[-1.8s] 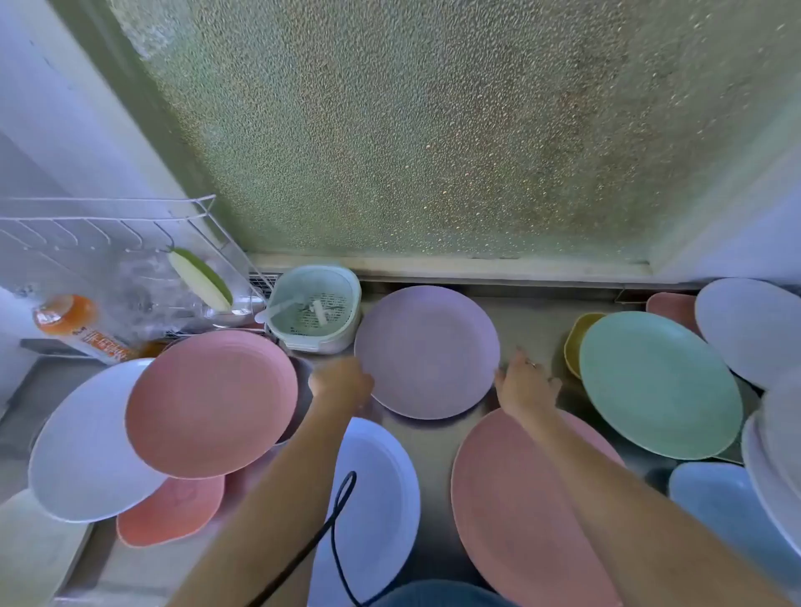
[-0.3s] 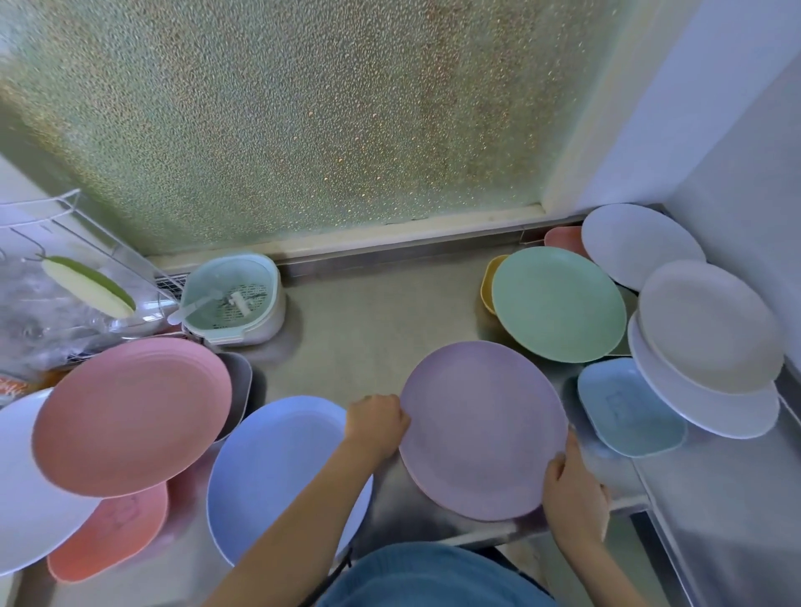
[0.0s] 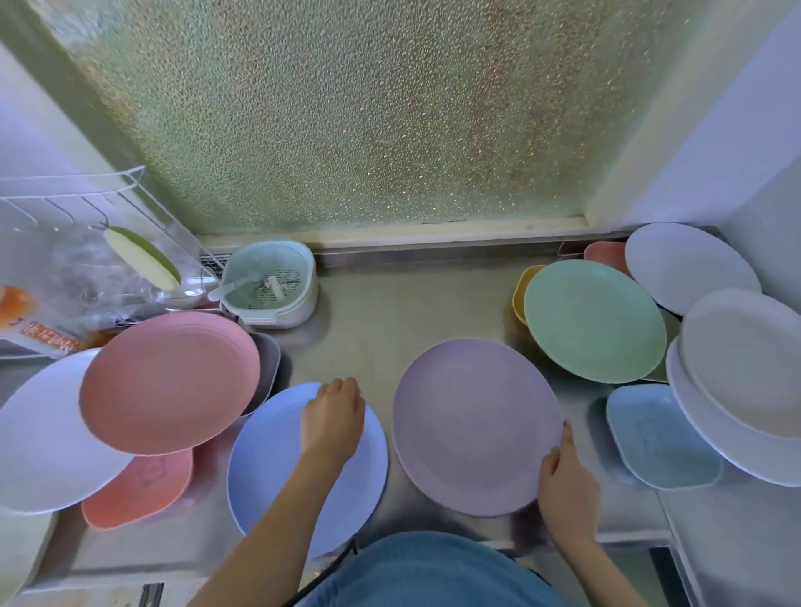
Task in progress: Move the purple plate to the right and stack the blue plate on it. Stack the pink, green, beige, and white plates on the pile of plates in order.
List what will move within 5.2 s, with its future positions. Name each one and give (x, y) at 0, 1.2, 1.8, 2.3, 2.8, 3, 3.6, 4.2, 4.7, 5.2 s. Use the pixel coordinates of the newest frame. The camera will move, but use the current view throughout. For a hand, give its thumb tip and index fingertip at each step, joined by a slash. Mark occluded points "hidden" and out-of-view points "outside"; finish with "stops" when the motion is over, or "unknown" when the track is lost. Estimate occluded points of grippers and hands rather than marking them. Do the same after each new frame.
purple round plate: (477, 426) (421, 383) stops
blue round plate: (307, 469) (290, 484) (290, 497) (400, 387) (421, 384) (421, 383) (420, 388) (373, 411) (389, 410) (389, 410)
left hand: (350, 392)/(350, 401) (209, 500)/(208, 498) (206, 505)/(217, 510) (330, 408)/(329, 403) (350, 390)/(342, 355) (349, 376)/(348, 348) (335, 383)/(345, 375) (286, 416)/(296, 385) (156, 421)/(138, 416) (83, 431)/(112, 432)
right hand: (553, 442)/(570, 418) (490, 395)/(499, 362) (345, 430)/(343, 405) (467, 372)/(468, 348) (482, 361)/(492, 331) (480, 344)/(488, 318) (474, 352)/(481, 322) (433, 382)/(435, 343) (355, 390)/(353, 365) (286, 397)/(285, 378)

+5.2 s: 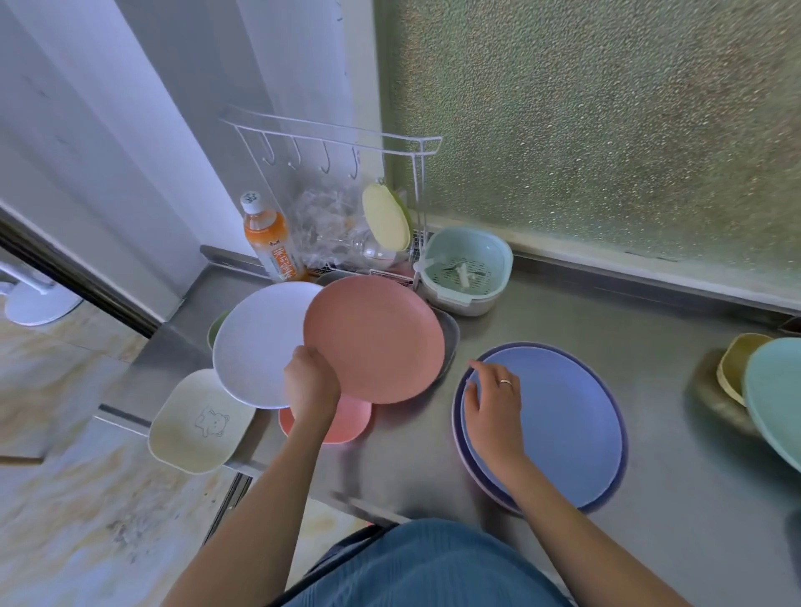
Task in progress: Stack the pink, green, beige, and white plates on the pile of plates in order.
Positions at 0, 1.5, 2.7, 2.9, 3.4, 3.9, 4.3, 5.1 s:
pink round plate: (373, 339) (581, 434) (744, 467) (744, 467) hidden hidden hidden hidden
green round plate: (786, 400) (786, 400) (704, 398) (680, 424) (697, 450) (713, 459) stops
beige round plate: outside outside outside outside outside outside outside (691, 406)
left hand: (305, 351)/(318, 360) (503, 401)/(493, 415) (615, 421)/(617, 448) (604, 397)/(612, 426) (618, 412)/(620, 383) (619, 410)/(616, 380) (618, 409)/(609, 381) (630, 410)/(625, 387)
right hand: (472, 382)/(471, 364) (663, 436)/(667, 404) outside/(768, 483) (770, 529)/(740, 521) (786, 505)/(778, 460) outside outside (775, 507)/(750, 489)

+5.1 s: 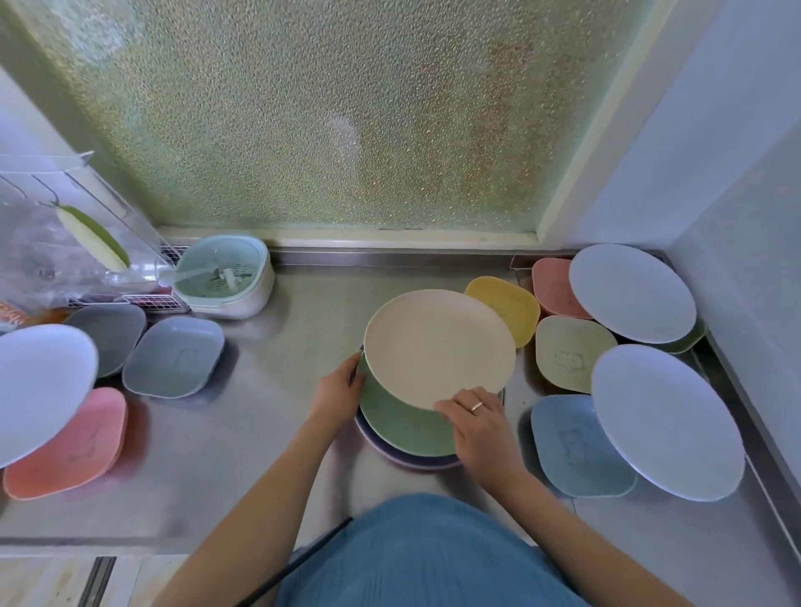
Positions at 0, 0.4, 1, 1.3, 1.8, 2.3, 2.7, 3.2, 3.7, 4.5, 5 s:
beige round plate: (439, 349) (431, 379) (426, 386) (424, 386) (425, 391) (425, 391) (425, 391) (425, 391) (425, 391) hidden hidden
white round plate: (632, 293) (632, 293) (632, 293) (632, 293) (632, 293) (632, 291) (594, 281) (431, 340) (430, 379) (428, 387) (428, 387)
left hand: (363, 368)/(366, 348) (358, 370)/(367, 356) (358, 369)/(365, 359) (358, 368)/(368, 353) (365, 333)/(362, 345) (369, 332)/(363, 341) (366, 332)/(357, 335) (368, 322)/(363, 334) (360, 360)/(356, 335) stops
right hand: (459, 414)/(440, 406) (453, 450)/(432, 444) (488, 395)/(500, 355) (488, 390)/(498, 353) (580, 328)/(595, 311) (607, 317)/(603, 303) (600, 310)/(589, 295) (457, 388)/(444, 379) (452, 449)/(443, 434) (537, 385)/(556, 361) (612, 432)/(621, 392)

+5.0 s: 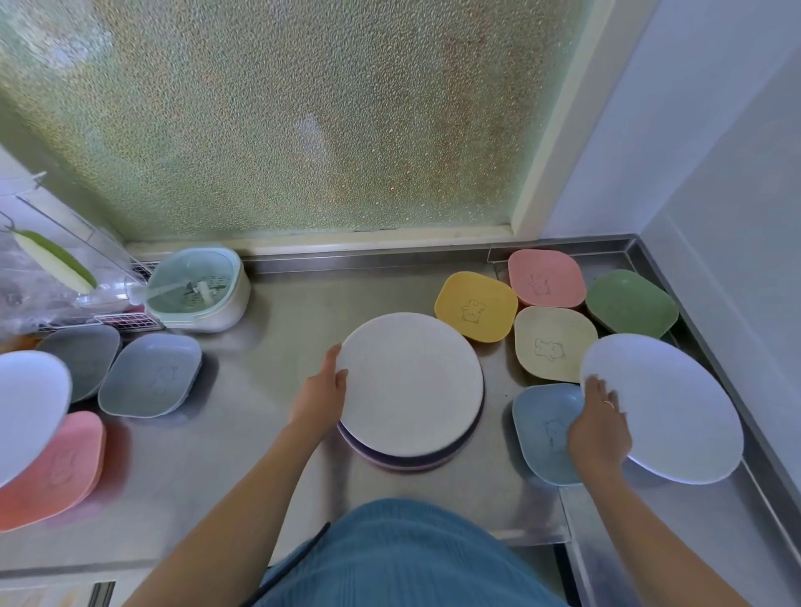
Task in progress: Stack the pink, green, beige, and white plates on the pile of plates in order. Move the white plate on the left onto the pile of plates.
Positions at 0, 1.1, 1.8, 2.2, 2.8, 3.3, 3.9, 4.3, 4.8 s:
white round plate: (661, 408) (413, 370) (404, 383) (402, 383) (243, 415) (230, 414) (230, 414) (230, 414) hidden
white round plate: (21, 415) (21, 415) (21, 415) (21, 415) (21, 415) (21, 415) (26, 422) (131, 390) (241, 416)
left hand: (340, 368)/(335, 343) (338, 364)/(343, 347) (334, 367)/(342, 357) (325, 373)/(334, 366) (146, 423)/(169, 420) outside outside outside/(10, 413) (148, 402)/(144, 432)
right hand: (593, 419)/(600, 378) (421, 449)/(387, 416) (460, 379)/(466, 346) (470, 378)/(473, 364) (318, 395)/(326, 378) (65, 404)/(77, 378) (66, 404)/(61, 394) (176, 382)/(169, 381) (302, 401)/(310, 381)

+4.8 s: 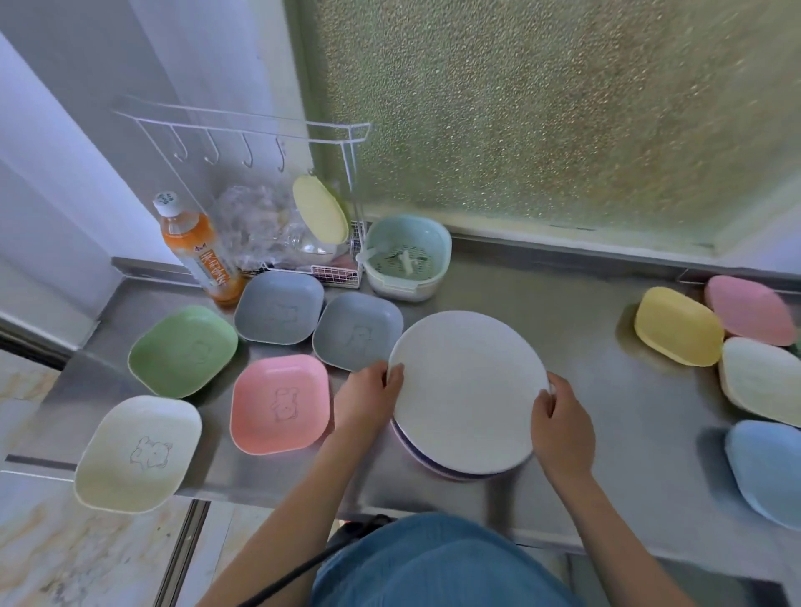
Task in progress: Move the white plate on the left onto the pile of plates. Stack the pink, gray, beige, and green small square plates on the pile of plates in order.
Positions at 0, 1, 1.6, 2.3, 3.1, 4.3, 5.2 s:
pink small square plate: (280, 403) (280, 403) (280, 403) (341, 350) (488, 379) (491, 384) hidden
gray small square plate: (358, 332) (358, 332) (358, 332) (358, 332) (358, 332) (363, 311) (513, 381)
beige small square plate: (138, 453) (138, 453) (138, 453) (138, 453) (138, 453) (224, 433) (336, 374)
left hand: (397, 362)/(385, 390) (396, 362)/(399, 400) (223, 442)/(213, 449) (269, 358)/(300, 374) (419, 363)/(410, 350) (267, 446)/(270, 435) (365, 406)/(372, 391)
right hand: (546, 392)/(545, 373) (542, 382)/(545, 365) (317, 442)/(308, 433) (402, 394)/(385, 391) (508, 409)/(487, 394) (408, 345)/(391, 336) (505, 425)/(490, 423)

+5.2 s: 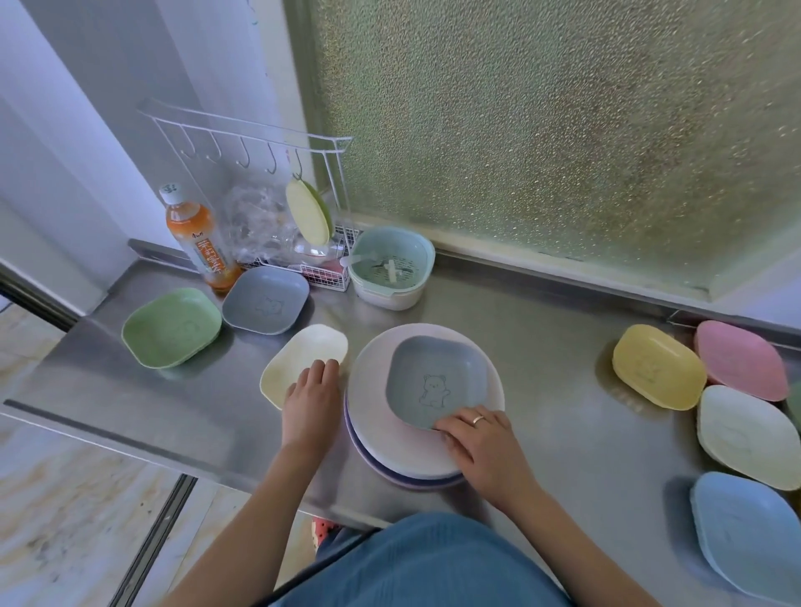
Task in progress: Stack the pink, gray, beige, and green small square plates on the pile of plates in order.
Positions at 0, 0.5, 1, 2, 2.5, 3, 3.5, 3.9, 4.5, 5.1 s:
gray small square plate: (437, 382) (446, 401) (446, 401) hidden hidden hidden hidden hidden hidden hidden
beige small square plate: (303, 365) (374, 334) (446, 366) (431, 381) (431, 381) (431, 381) (431, 381) hidden hidden hidden
gray small square plate: (265, 299) (265, 299) (265, 299) (265, 299) (265, 299) (271, 294) (435, 343) (433, 379) (432, 377) (444, 414)
green small square plate: (171, 327) (171, 327) (171, 327) (171, 327) (171, 327) (177, 334) (302, 304) (336, 313) (345, 310) (433, 359)
left hand: (323, 399)/(330, 385) (382, 387)/(392, 369) (418, 371)/(395, 322) (282, 373)/(267, 340) (187, 378)/(186, 355) (192, 361)/(192, 363) (306, 337)/(306, 341) (341, 348)/(339, 351) (352, 349)/(351, 353) (426, 404)/(418, 393)
right hand: (447, 434)/(435, 430) (441, 329)/(432, 331) (489, 386)/(495, 350) (352, 365)/(353, 323) (270, 353)/(265, 330) (302, 329)/(285, 323) (459, 401)/(451, 390) (454, 432)/(446, 426) (413, 393)/(414, 356) (485, 362)/(482, 335)

